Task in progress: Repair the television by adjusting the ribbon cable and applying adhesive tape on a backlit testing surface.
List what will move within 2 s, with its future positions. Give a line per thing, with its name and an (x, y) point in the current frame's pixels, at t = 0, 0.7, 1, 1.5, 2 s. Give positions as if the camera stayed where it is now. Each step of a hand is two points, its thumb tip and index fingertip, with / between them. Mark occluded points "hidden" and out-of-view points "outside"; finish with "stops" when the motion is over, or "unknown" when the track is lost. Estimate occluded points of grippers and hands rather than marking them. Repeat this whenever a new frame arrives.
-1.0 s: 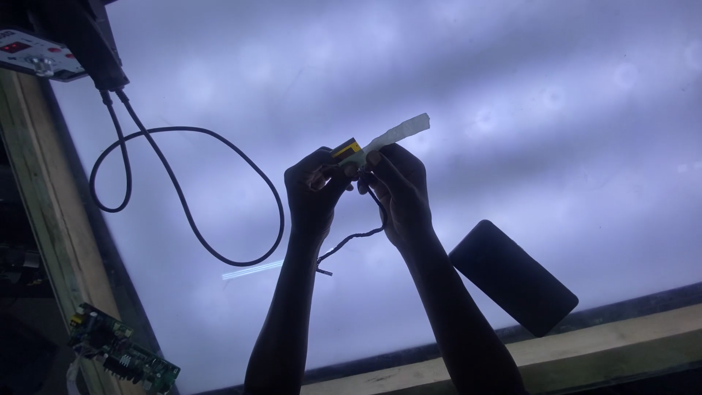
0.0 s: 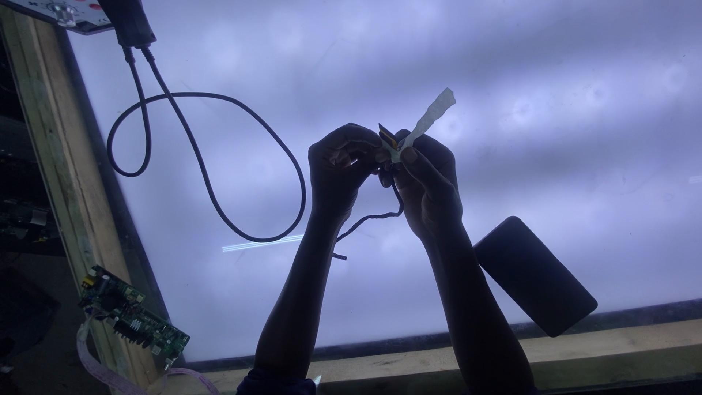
black and yellow ribbon cable piece: (388, 138) (384, 131) (385, 129) (386, 127) (380, 124)
strip of white adhesive tape: (424, 122) (425, 135) (427, 134) (425, 140) (420, 129)
right hand: (408, 151)/(390, 146) (391, 150)/(389, 146) (401, 146)/(394, 144) (393, 144)/(394, 145) (397, 145)/(404, 139)

